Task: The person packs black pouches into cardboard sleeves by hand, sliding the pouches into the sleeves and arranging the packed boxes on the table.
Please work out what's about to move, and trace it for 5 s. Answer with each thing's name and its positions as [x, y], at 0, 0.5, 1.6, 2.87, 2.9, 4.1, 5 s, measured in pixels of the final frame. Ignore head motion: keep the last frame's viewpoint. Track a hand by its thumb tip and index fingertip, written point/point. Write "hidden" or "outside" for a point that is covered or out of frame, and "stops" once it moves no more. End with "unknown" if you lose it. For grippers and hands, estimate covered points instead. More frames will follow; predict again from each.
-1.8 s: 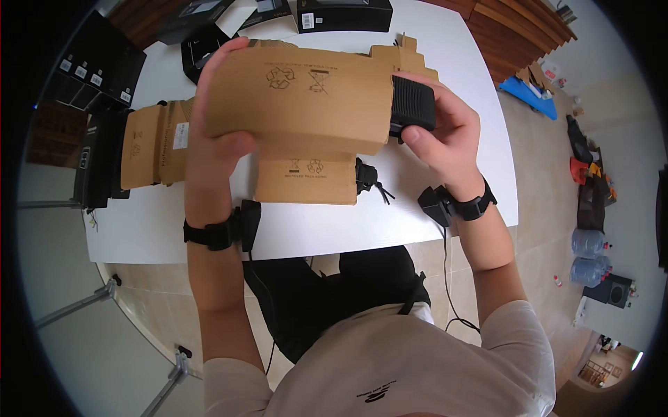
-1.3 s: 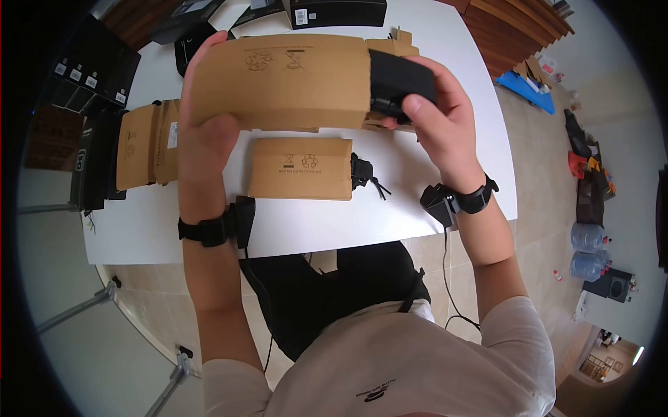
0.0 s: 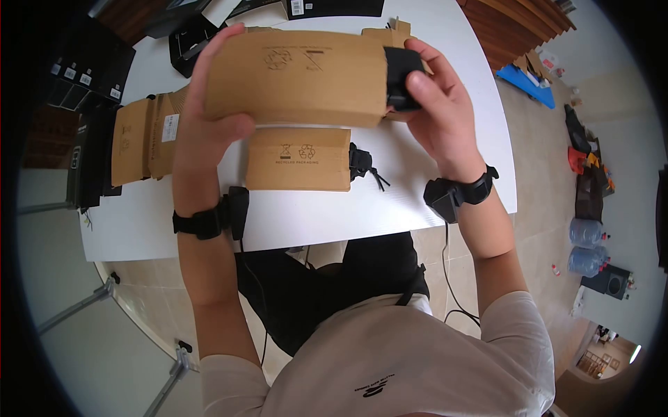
brown cardboard sleeve with recycling marks: [296, 77] [288, 69] [301, 80] [288, 47] [291, 48] [315, 64] [323, 44]
black pouch: [402, 78] [397, 70] [393, 70] hidden hidden [297, 103] [311, 113]
striped cardboard sleeve with white label: hidden hidden [255, 34] [255, 34] [255, 34] [255, 34] [247, 63]
left hand: [256, 92]/[231, 30] [228, 99]/[237, 31] [235, 106]/[259, 39] [250, 96]/[230, 33] [253, 95]/[227, 33] [286, 84]/[271, 71] [254, 106]/[223, 55]
right hand: [420, 71]/[397, 47] [407, 92]/[413, 51] [378, 116]/[382, 89] [390, 97]/[384, 70] [390, 95]/[384, 66] [406, 84]/[402, 57] [408, 79]/[402, 72]

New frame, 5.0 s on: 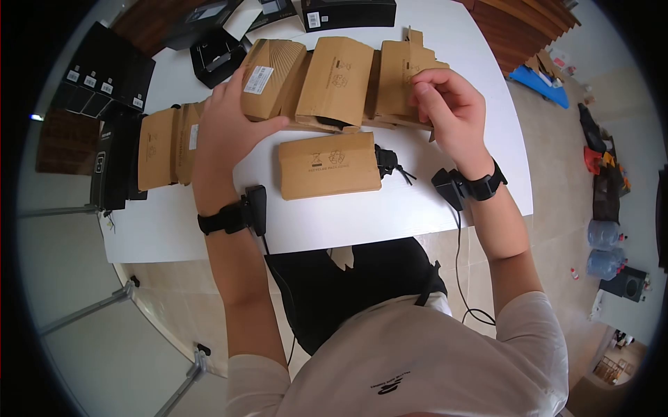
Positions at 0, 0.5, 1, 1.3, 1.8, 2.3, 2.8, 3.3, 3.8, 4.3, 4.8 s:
striped cardboard sleeve with white label: [270, 77] [257, 60] [322, 92] [341, 94] [341, 107] [348, 123] [338, 129] [338, 124] [319, 118] [326, 107] [303, 77]
black drawstring pouch: hidden hidden [404, 74] [406, 70] [408, 87] hidden hidden hidden [420, 92] [419, 88] [432, 64]
left hand: [278, 116]/[246, 68] [251, 92]/[226, 63] [276, 137]/[274, 68] [288, 155]/[283, 69] [271, 164]/[288, 83] [288, 165]/[299, 84] [301, 175]/[310, 92] [292, 173]/[302, 90] [289, 147]/[294, 66] [284, 159]/[291, 84] [249, 144]/[258, 64]
right hand: [419, 88]/[413, 82] [424, 84]/[418, 79] [419, 89]/[413, 74] [435, 85]/[412, 71] [409, 112]/[397, 82] [382, 113]/[371, 90] [404, 133]/[392, 98] [404, 125]/[392, 92] [422, 98]/[396, 80] [428, 71]/[409, 64] [476, 59]/[450, 52]

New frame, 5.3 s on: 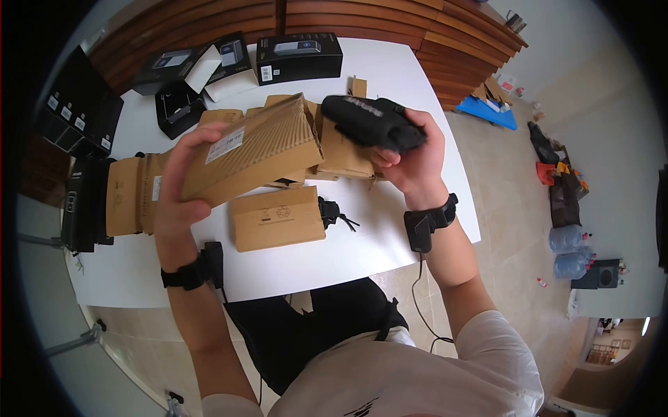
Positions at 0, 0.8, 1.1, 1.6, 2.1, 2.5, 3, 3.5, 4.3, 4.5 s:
striped cardboard sleeve with white label: [250, 149] [275, 162] [277, 166] [272, 164] [268, 164] [204, 132] [225, 142] stops
black drawstring pouch: [373, 123] [358, 135] [352, 152] [340, 140] [333, 148] hidden hidden hidden hidden hidden
brown cardboard sleeve with recycling marks: [278, 218] [278, 218] [278, 218] [278, 218] [278, 218] [278, 218] [278, 218] [284, 224] [262, 230] [254, 230]
left hand: [208, 209]/[216, 131] [238, 219]/[238, 148] [239, 224]/[242, 152] [235, 220]/[238, 142] [231, 219]/[240, 148] [201, 164]/[187, 123] [248, 216]/[216, 156] [276, 261]/[261, 204] [253, 272]/[245, 208] [246, 272]/[242, 205]
right hand: [412, 110]/[385, 113] [386, 119]/[373, 114] [363, 139]/[338, 132] [351, 155]/[345, 139] [342, 160]/[333, 155] [353, 151]/[344, 150] [355, 148]/[345, 146] [347, 168]/[338, 167] [331, 209]/[319, 195] [332, 217]/[318, 196]

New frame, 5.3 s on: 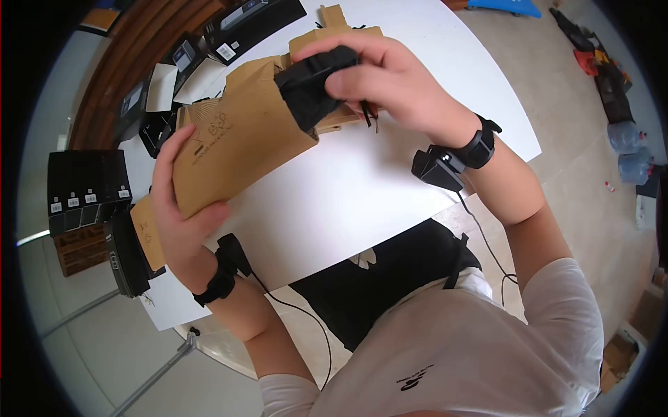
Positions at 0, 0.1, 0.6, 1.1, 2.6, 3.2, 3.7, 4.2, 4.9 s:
brown cardboard sleeve with recycling marks: [242, 141] [239, 144] [229, 155] [208, 151] [205, 162] [196, 171] [184, 165] [224, 185] [192, 171]
black drawstring pouch: [313, 87] [313, 87] [333, 95] [334, 63] [301, 108] [290, 109] [251, 106] [299, 135] [283, 105]
left hand: [225, 203]/[191, 127] [223, 208]/[185, 133] [209, 224]/[182, 145] [179, 198]/[172, 141] [193, 205]/[173, 142] [194, 213]/[175, 142] [183, 205]/[173, 138] [218, 228]/[204, 145] [206, 220]/[173, 139]
right hand: [319, 83]/[298, 67] [323, 70]/[302, 65] [346, 46]/[307, 55] [378, 12]/[339, 32] [323, 68]/[291, 72] [313, 109]/[293, 83] [316, 116]/[291, 85] [314, 138]/[298, 119] [314, 132]/[282, 78]

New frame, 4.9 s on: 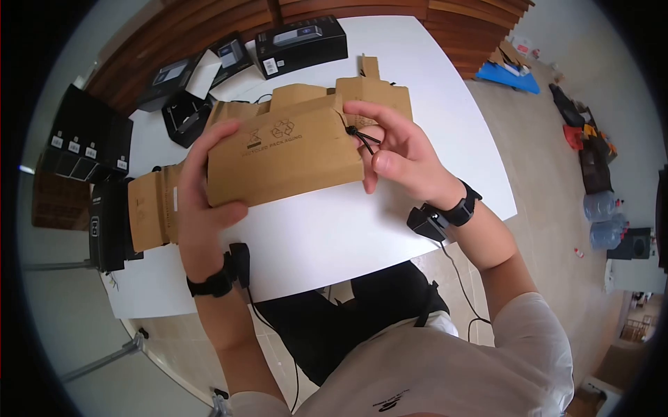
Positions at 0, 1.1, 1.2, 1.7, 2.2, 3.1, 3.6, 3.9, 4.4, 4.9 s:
brown cardboard sleeve with recycling marks: [286, 151] [447, 114] [451, 124] [436, 122] stops
black drawstring pouch: [353, 131] [443, 153] [448, 158] [446, 152] hidden hidden hidden [443, 160] stops
brown cardboard sleeve with recycling marks: [364, 94] [364, 94] [364, 94] [364, 94] [364, 94] [348, 148] [366, 154] [362, 136] [206, 175] [220, 147]
left hand: [250, 205]/[231, 123] [221, 146]/[207, 128] [215, 147]/[202, 131] [202, 146]/[192, 132] [203, 148]/[195, 136] [202, 147]/[197, 136] [202, 148]/[197, 136] [197, 148]/[189, 134] [236, 193]/[204, 118] [270, 220]/[200, 116]
right hand: [374, 159]/[343, 110] [470, 82]/[454, 84] [468, 93]/[457, 96] [453, 116]/[462, 104] [361, 141]/[372, 63] [349, 117]/[387, 87] [374, 108]/[389, 102] [408, 64]/[388, 64] [308, 109]/[304, 86] [327, 98]/[322, 86]

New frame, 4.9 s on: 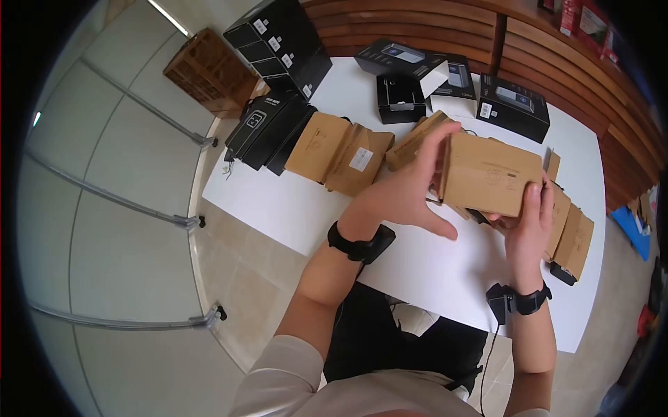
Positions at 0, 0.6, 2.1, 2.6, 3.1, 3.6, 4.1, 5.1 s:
brown cardboard sleeve with recycling marks: [493, 175] [458, 165] [454, 166] [435, 138] [463, 169] [447, 149] [449, 167] [522, 175]
black drawstring pouch: hidden [517, 194] [514, 198] [551, 175] [528, 199] [520, 179] [507, 201] hidden
left hand: [453, 238]/[454, 124] [427, 194]/[430, 119] [431, 185]/[432, 118] [400, 158]/[411, 102] [429, 192]/[440, 122] [410, 169]/[423, 108] [420, 185]/[430, 117] [447, 210]/[461, 136]
right hand: [537, 182]/[532, 166] [513, 203]/[515, 168] [515, 193]/[509, 174] [582, 188]/[570, 190] [540, 188]/[531, 176] [539, 194]/[533, 171] [500, 203]/[504, 182] [553, 188]/[548, 172]

